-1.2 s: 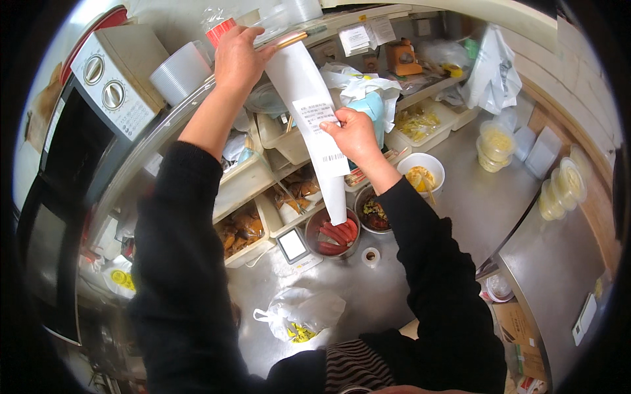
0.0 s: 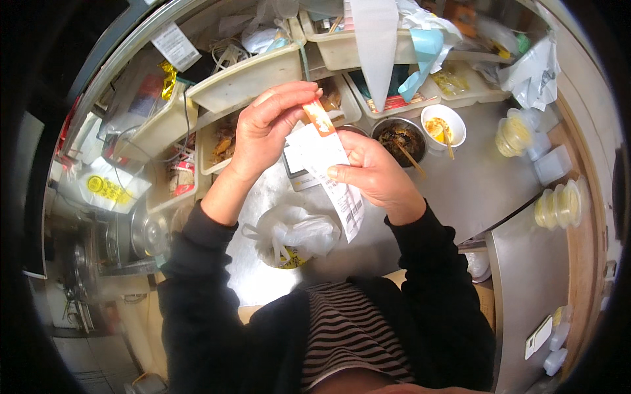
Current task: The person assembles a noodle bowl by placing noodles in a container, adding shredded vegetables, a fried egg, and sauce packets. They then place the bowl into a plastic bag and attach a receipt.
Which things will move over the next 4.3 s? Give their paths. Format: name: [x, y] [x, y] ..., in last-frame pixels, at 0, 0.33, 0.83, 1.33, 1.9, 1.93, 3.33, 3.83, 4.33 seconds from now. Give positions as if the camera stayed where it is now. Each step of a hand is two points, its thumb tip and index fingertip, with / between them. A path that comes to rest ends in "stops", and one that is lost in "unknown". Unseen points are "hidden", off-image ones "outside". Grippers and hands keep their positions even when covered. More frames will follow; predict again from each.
white printed receipt: [330, 177] [302, 197] [278, 215] [296, 273] [301, 269] [301, 269] [297, 250] [278, 264] [265, 250]
red-orange sticker: [318, 116] [289, 147] [265, 163] [274, 229] [280, 236] [280, 236] [286, 242] [276, 239] [267, 235]
left hand: [303, 113]/[313, 98] [281, 152]/[291, 144] [260, 172]/[269, 162] [262, 238]/[264, 229] [274, 245]/[286, 238] [273, 243]/[284, 237] [271, 254]/[276, 247] [267, 239]/[271, 233] [256, 227]/[258, 229]
right hand: [328, 170]/[313, 142] [299, 193]/[282, 162] [270, 183]/[265, 183] [278, 246]/[267, 249] [290, 247]/[281, 255] [290, 247]/[281, 255] [291, 241]/[290, 246] [275, 242]/[281, 252] [294, 246]/[307, 248]

